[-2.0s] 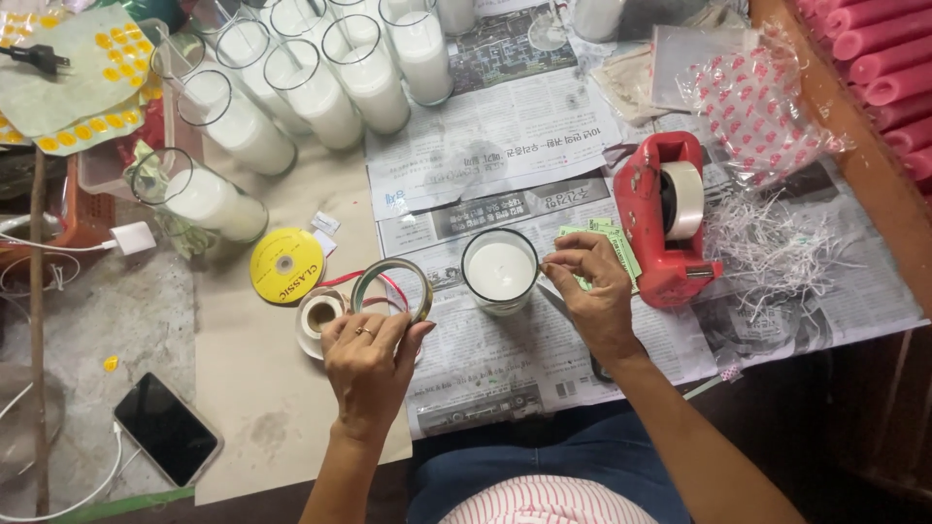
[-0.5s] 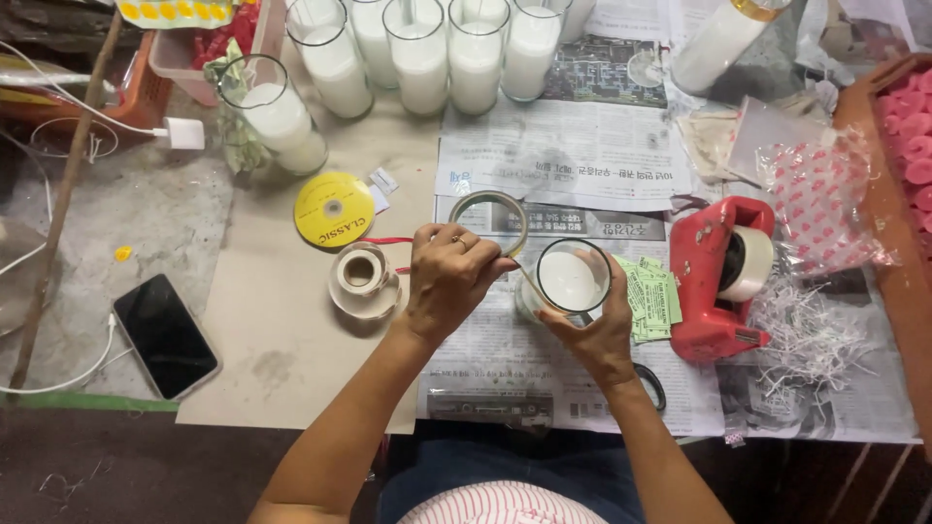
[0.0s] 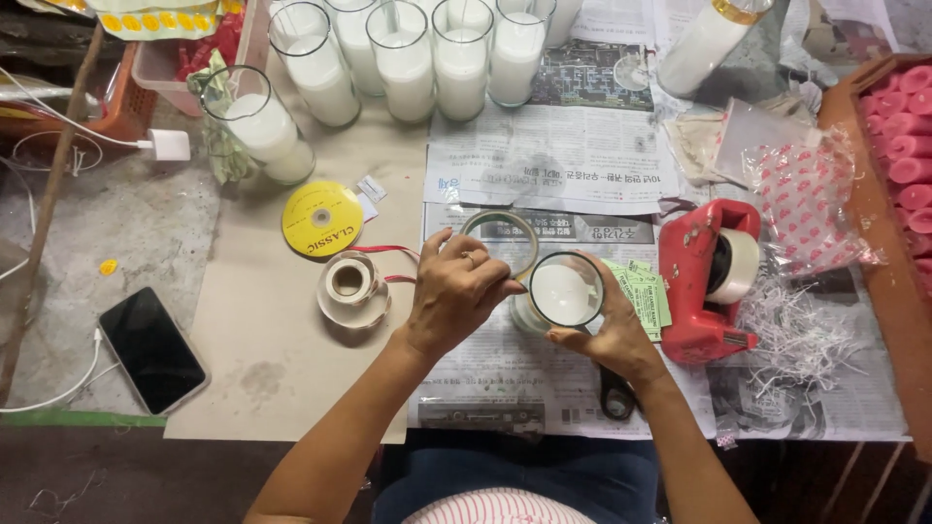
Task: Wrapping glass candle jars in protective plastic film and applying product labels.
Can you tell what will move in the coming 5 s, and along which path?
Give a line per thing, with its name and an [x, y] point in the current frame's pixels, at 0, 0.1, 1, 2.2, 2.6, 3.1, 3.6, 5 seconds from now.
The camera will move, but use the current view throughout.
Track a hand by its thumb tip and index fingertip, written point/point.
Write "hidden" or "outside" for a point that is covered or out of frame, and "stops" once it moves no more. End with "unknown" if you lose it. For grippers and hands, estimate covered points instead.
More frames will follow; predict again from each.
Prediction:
glass jar with white candle: [561, 293] [558, 299] [546, 300] [541, 309] [539, 308] [545, 300] [546, 303] [545, 290]
roll of gold tape: [499, 245] [493, 252] [467, 307] [487, 247] [474, 258] [465, 308] [422, 257] [464, 275]
left hand: [525, 283]/[500, 279] [524, 294]/[498, 292] [515, 327]/[492, 341] [505, 287]/[483, 278] [502, 296]/[480, 292] [512, 331]/[489, 345] [448, 293]/[425, 295] [506, 306]/[484, 312]
right hand: [548, 340]/[577, 253] [549, 345]/[570, 252] [509, 322]/[585, 272] [532, 357]/[557, 263] [517, 352]/[590, 270] [524, 358]/[573, 267] [515, 333]/[587, 282] [499, 332]/[578, 271]

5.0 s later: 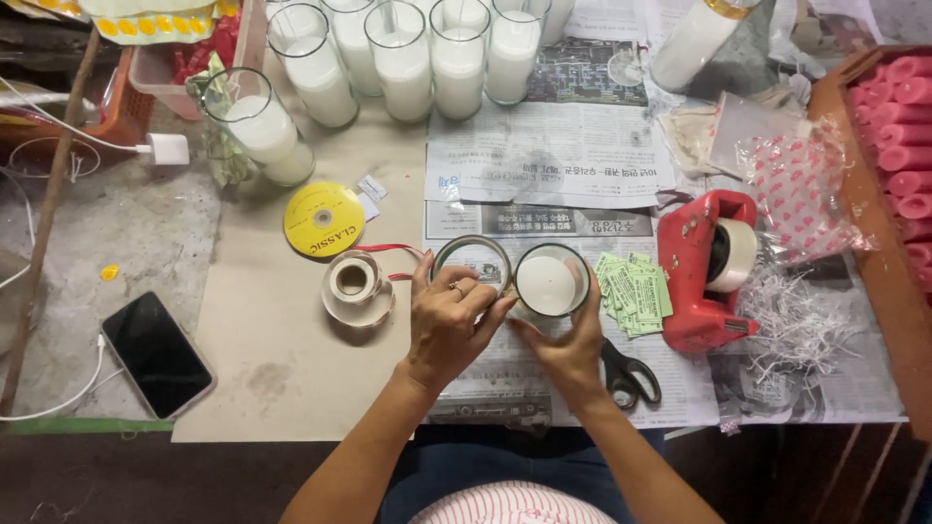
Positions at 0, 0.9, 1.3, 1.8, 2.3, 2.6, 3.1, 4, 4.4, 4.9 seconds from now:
roll of gold tape: [470, 269] [502, 204] [518, 219] [481, 247] [475, 259] [477, 254] [491, 194] [501, 231] [471, 293] [471, 291]
left hand: [513, 299]/[491, 306] [512, 245]/[500, 239] [525, 257]/[516, 246] [512, 285]/[496, 281] [510, 288]/[493, 289] [512, 290]/[489, 290] [502, 236]/[483, 228] [508, 268]/[496, 261] [511, 322]/[493, 326] [510, 321]/[486, 326]
right hand: [506, 326]/[582, 263] [527, 334]/[573, 255] [528, 353]/[594, 263] [571, 318]/[550, 242] [501, 313]/[591, 259] [513, 308]/[586, 261] [518, 324]/[582, 268] [542, 341]/[599, 263] [581, 322]/[541, 255] [510, 325]/[589, 276]

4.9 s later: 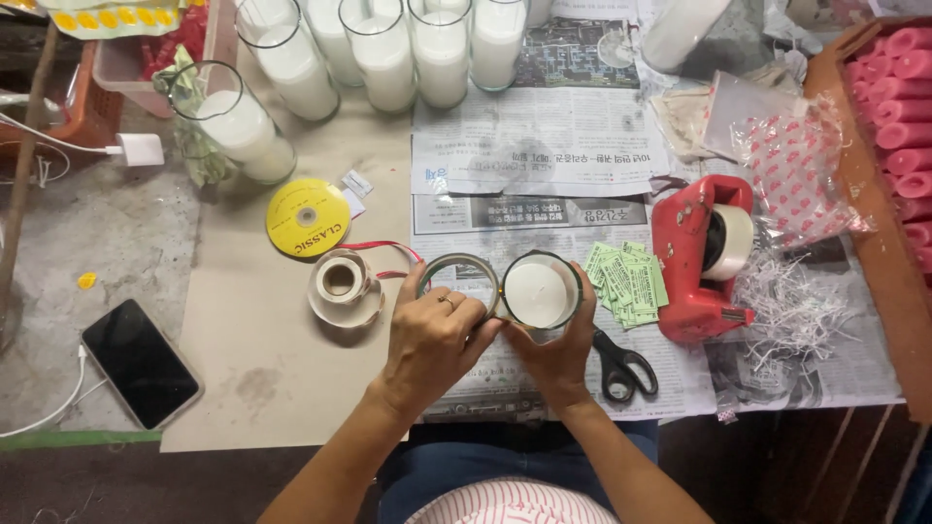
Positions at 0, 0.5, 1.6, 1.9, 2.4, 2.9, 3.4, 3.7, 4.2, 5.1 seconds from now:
roll of gold tape: [459, 288] [454, 188] [507, 218] [500, 221] [461, 271] [463, 274] [459, 282] [457, 285] [460, 276] [419, 245]
black-handled scissors: [615, 358] [615, 358] [615, 358] [615, 358] [615, 358] [606, 348] [663, 330] [610, 315] [547, 307] [691, 293]
left hand: [500, 318]/[475, 324] [467, 229]/[452, 224] [509, 257]/[499, 248] [507, 261]/[495, 254] [509, 301]/[482, 308] [510, 301]/[484, 310] [516, 306]/[491, 304] [478, 313]/[480, 317] [481, 299]/[476, 320] [449, 273]/[443, 271]
right hand: [501, 320]/[581, 268] [510, 327]/[583, 266] [561, 332]/[550, 243] [536, 339]/[587, 238] [555, 322]/[526, 239] [621, 378]/[625, 353] [710, 380]/[701, 312] [667, 363]/[642, 299] [592, 283]/[611, 306] [714, 333]/[713, 301]

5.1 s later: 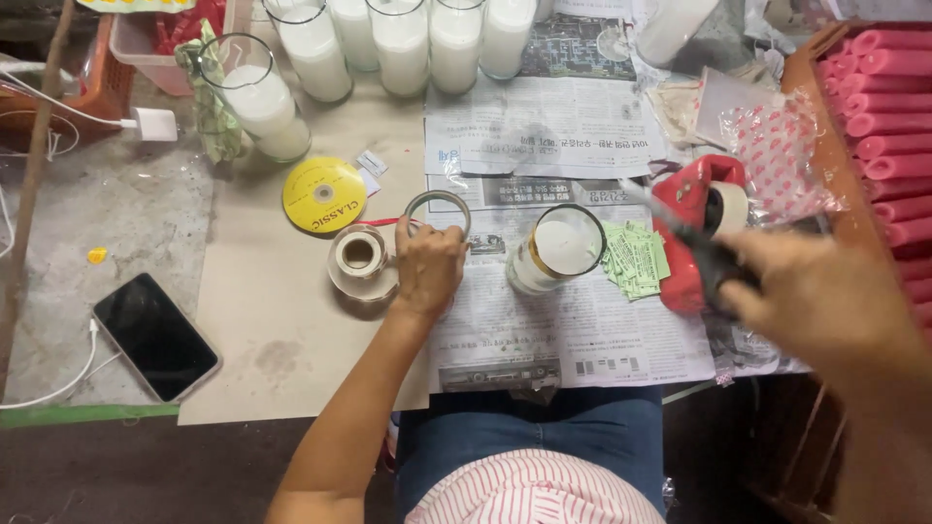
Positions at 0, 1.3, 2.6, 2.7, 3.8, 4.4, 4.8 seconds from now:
glass jar with white candle: [558, 249] [556, 245] [552, 221] stops
roll of gold tape: [437, 218] [438, 238] stops
black-handled scissors: [700, 247] [604, 302] stops
left hand: [463, 248]/[458, 245] [565, 295]/[552, 207] [545, 326]/[540, 300] [573, 338]/[578, 321] [651, 302]/[646, 305] [577, 289]/[567, 284] [527, 248]/[519, 245]
right hand: [724, 281]/[721, 254] [745, 295]/[755, 285] [681, 325]/[681, 332] [686, 328]/[682, 336] [731, 339]/[652, 303] [619, 292]/[621, 291] [589, 255]/[590, 256]

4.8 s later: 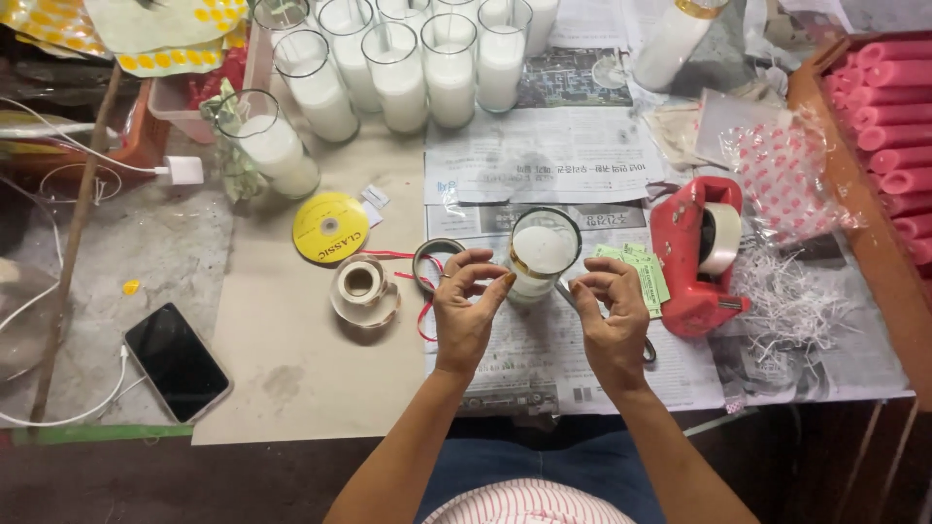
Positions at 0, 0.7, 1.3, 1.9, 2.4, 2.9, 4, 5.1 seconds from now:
left hand: [514, 276]/[506, 273] [515, 265]/[508, 261] [518, 257]/[508, 251] [511, 270]/[506, 266] [529, 265]/[538, 261] [524, 262]/[513, 260] [527, 283]/[511, 261] [550, 290]/[506, 213]
right hand: [575, 283]/[577, 283] [571, 274]/[574, 274] [576, 263]/[583, 255] [568, 291]/[570, 288] [550, 267]/[541, 262] [554, 273]/[566, 267] [725, 275]/[725, 277] [668, 347]/[661, 347]

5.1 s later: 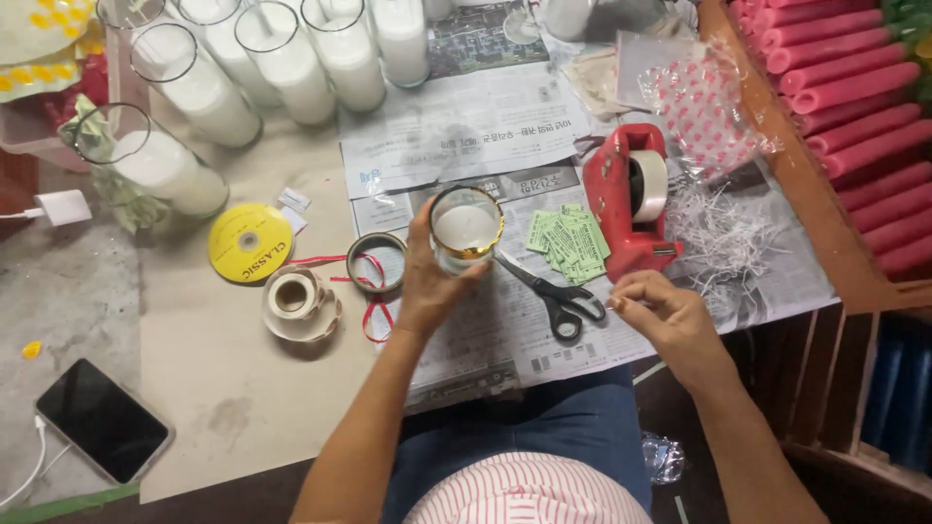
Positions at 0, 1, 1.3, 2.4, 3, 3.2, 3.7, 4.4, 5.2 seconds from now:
left hand: [492, 270]/[432, 197] [500, 302]/[495, 308] [501, 299]/[498, 305] [447, 262]/[441, 264] [446, 240]/[436, 238] [436, 232]/[430, 230] [463, 252]/[471, 244] [460, 260]/[443, 253] [479, 273]/[454, 236]
right hand: [614, 306]/[609, 306] [556, 261]/[546, 267] [579, 313]/[539, 274] [508, 253]/[512, 254] [512, 237]/[519, 229] [515, 235]/[520, 229] [483, 253]/[476, 247] [472, 259]/[485, 263] [659, 226]/[657, 235]

